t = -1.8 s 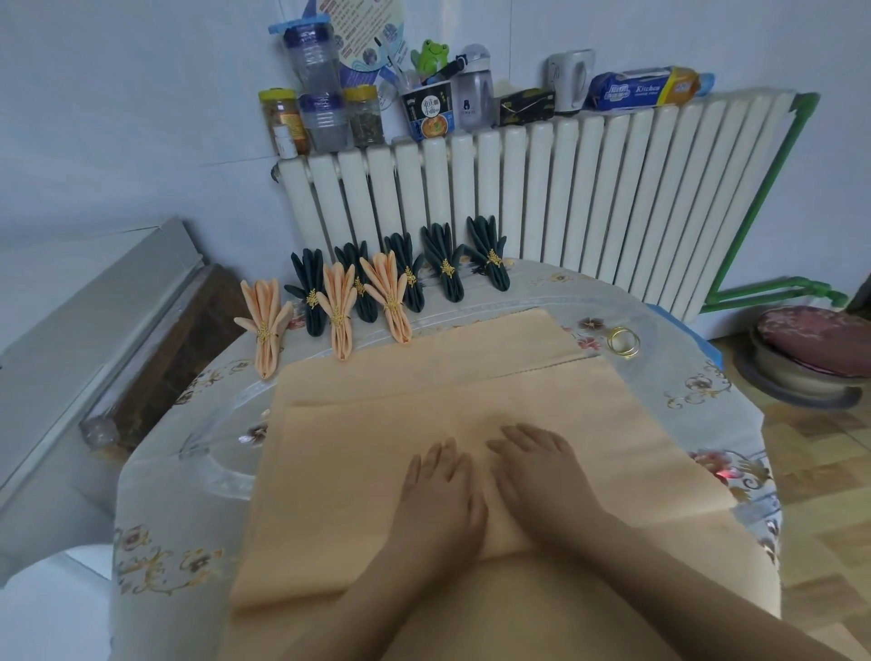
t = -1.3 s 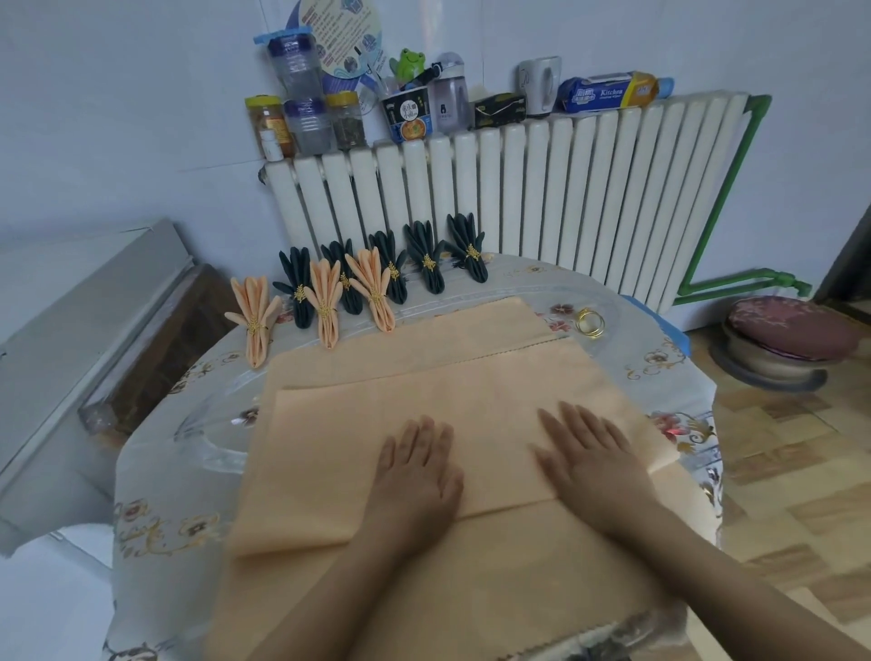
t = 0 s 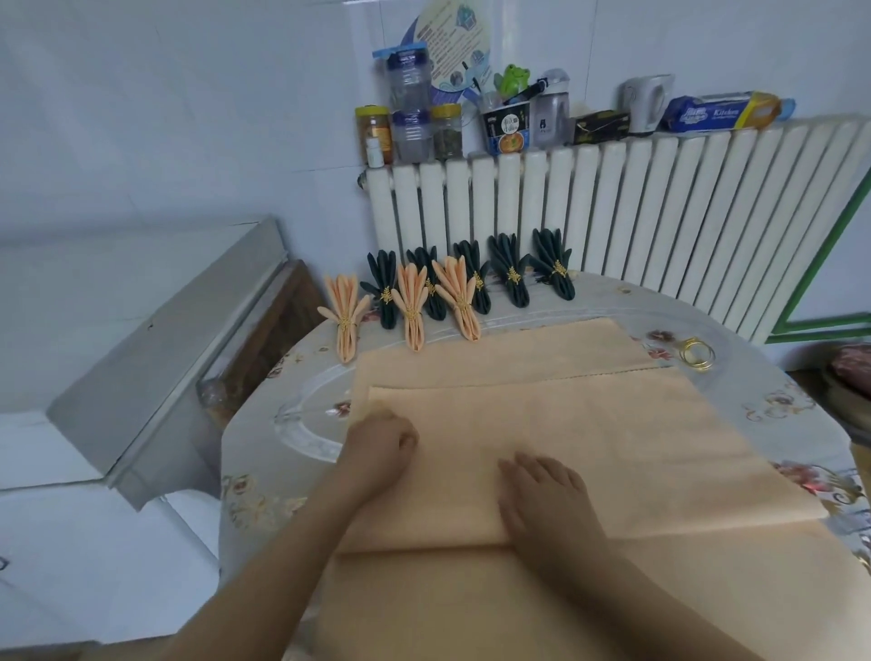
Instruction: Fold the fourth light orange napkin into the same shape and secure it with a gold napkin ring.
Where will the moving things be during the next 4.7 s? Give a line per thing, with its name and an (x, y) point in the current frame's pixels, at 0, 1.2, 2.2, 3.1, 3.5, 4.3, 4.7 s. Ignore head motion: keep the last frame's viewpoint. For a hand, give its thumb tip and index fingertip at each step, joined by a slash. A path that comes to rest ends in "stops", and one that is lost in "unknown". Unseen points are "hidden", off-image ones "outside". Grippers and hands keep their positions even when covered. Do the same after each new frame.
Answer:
left hand: (407, 431)/(418, 431) (521, 480)/(524, 501) (469, 497)/(465, 448) (470, 500)/(466, 453) (527, 437)/(520, 403) (532, 413)/(525, 383) (530, 413)/(522, 381)
right hand: (505, 507)/(506, 500) (527, 458)/(507, 472) (531, 499)/(523, 502) (555, 521)/(547, 523) (558, 533)/(540, 525) (614, 381)/(596, 364) (634, 381)/(639, 376)

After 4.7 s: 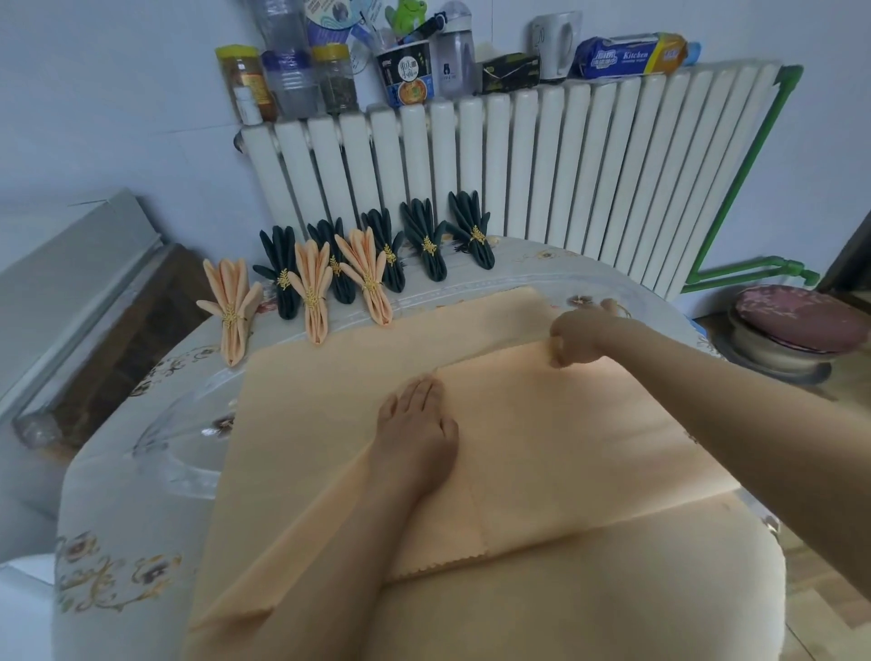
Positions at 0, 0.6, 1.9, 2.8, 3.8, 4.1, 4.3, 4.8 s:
light orange cloth napkin: (472, 457) (470, 464) (475, 476) (464, 471) (486, 449) stops
left hand: (443, 407)/(436, 369) (448, 400)/(433, 366) (471, 420)/(460, 380) (367, 520)/(364, 521) (414, 387)/(415, 367) (417, 389)/(427, 361) (423, 385)/(434, 363) (444, 406)/(457, 391)
right hand: (554, 356)/(560, 349) (498, 477)/(487, 470) (475, 561)/(480, 560) (446, 561)/(485, 560) (464, 535)/(492, 536) (468, 533)/(491, 534) (470, 527)/(475, 527) (468, 528)/(481, 540)

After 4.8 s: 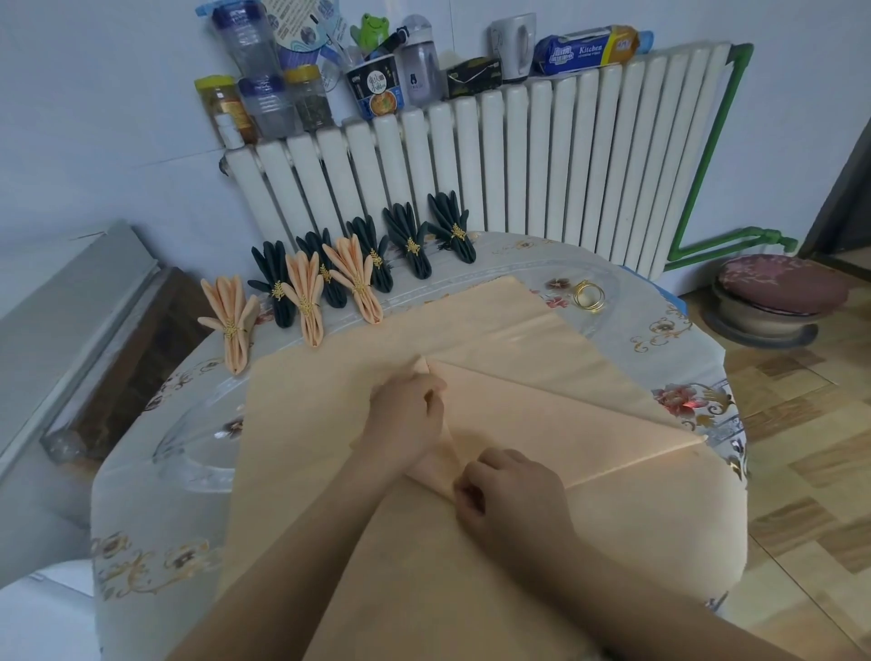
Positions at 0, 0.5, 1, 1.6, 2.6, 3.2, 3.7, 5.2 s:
light orange cloth napkin: (476, 425) (480, 432) (485, 431) (466, 421) (442, 425) (442, 430) (451, 426) (472, 505)
left hand: (433, 388)/(444, 374) (463, 501)/(474, 486) (506, 498)/(490, 492) (503, 474)/(486, 478) (479, 454)/(480, 442) (444, 459)/(469, 461) (462, 468)/(478, 462) (447, 542)/(460, 483)
right hand: (461, 491)/(474, 502) (476, 517)/(474, 513) (534, 501)/(538, 506) (558, 340)/(551, 342) (435, 357)/(431, 353) (454, 393)/(456, 394) (485, 499)/(468, 476) (541, 541)/(514, 514)

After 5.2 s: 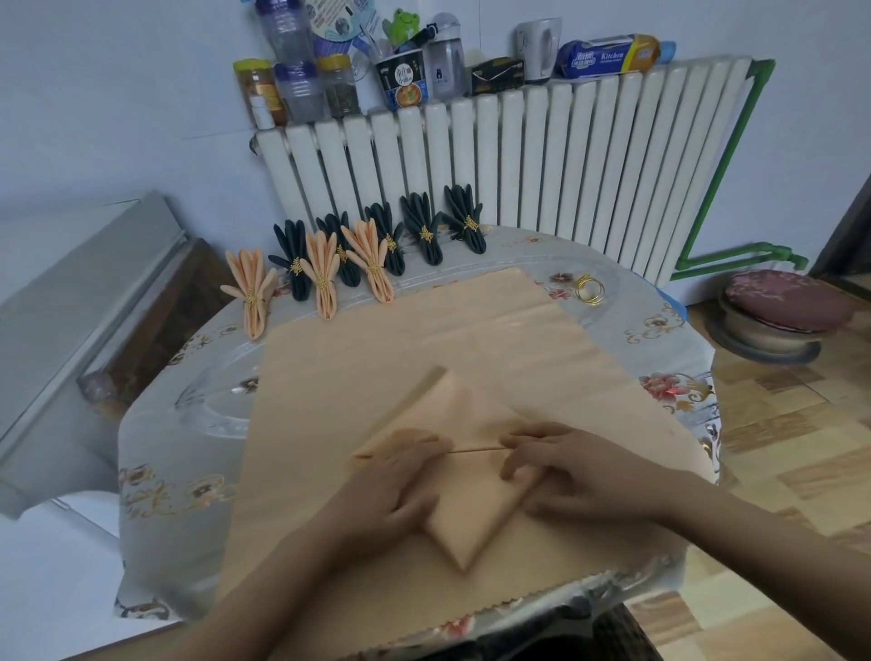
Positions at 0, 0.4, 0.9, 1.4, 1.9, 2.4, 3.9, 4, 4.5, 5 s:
light orange cloth napkin: (463, 461) (456, 456) (459, 442) (461, 443) (467, 439) (460, 448) (472, 458) (471, 459) (456, 461) (458, 459)
left hand: (438, 489)/(454, 442) (448, 503)/(441, 496) (441, 449)/(432, 479) (426, 457)/(445, 443) (432, 447)/(453, 435) (501, 425)/(506, 403) (461, 455)/(467, 440) (459, 453)/(466, 445) (464, 461)/(471, 412) (466, 443)/(455, 424)
right hand: (522, 495)/(501, 472) (515, 479)/(519, 476) (517, 452)/(514, 456) (524, 450)/(527, 449) (497, 445)/(502, 445) (496, 439)/(492, 423) (526, 465)/(527, 464) (519, 461)/(524, 460) (505, 449)/(501, 413) (518, 426)/(509, 422)

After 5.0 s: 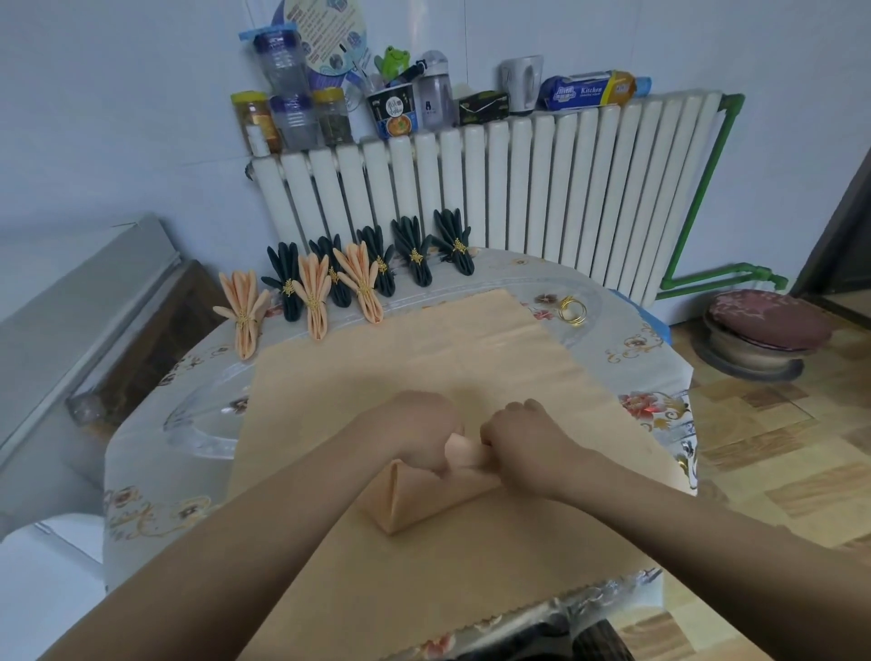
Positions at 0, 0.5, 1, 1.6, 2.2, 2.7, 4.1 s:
light orange cloth napkin: (442, 477) (443, 467) (413, 459) (426, 459) (425, 442) (418, 421) (467, 316)
left hand: (449, 461)/(439, 442) (402, 457)/(402, 467) (397, 468)/(372, 459) (411, 488)/(401, 469) (411, 430)/(413, 419) (424, 438)/(426, 401) (478, 312)/(480, 310)
right hand: (501, 444)/(492, 440) (475, 472)/(470, 459) (461, 442)/(465, 438) (462, 467)/(459, 449) (449, 454)/(461, 444) (452, 434)/(470, 429) (563, 308)/(584, 307)

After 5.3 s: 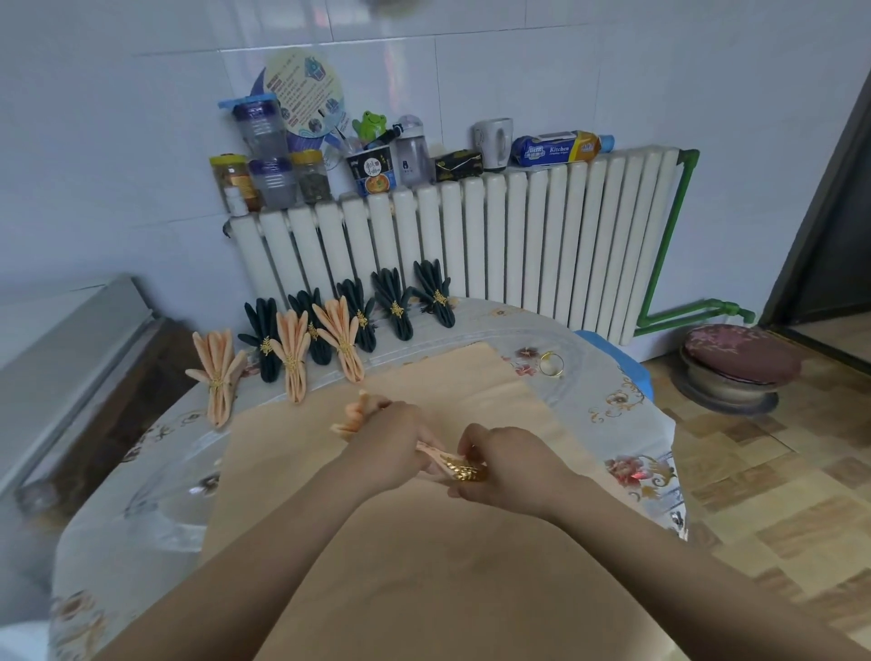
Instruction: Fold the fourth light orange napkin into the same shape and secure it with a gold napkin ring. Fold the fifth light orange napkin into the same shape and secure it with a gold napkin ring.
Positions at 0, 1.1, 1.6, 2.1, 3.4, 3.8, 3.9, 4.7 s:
light orange cloth napkin: (419, 447) (419, 502) (400, 389) (385, 330) (381, 339) stops
gold napkin ring: (465, 470) (424, 510) (402, 396) (386, 334) (383, 344) stops
light orange cloth napkin: (442, 532) (442, 532) (442, 532) (442, 532) (442, 532) (442, 532) (442, 532) (425, 572)
left hand: (443, 458)/(456, 452) (403, 484)/(409, 493) (378, 388)/(381, 392) (368, 330)/(372, 333) (384, 508)/(381, 501) outside/(378, 590) outside/(375, 593) (354, 646)/(315, 659)
right hand: (446, 484)/(460, 442) (424, 479)/(428, 489) (414, 382)/(417, 387) (396, 325)/(395, 332) (437, 477)/(427, 467) outside/(453, 578) outside/(461, 593) (497, 571)/(534, 584)

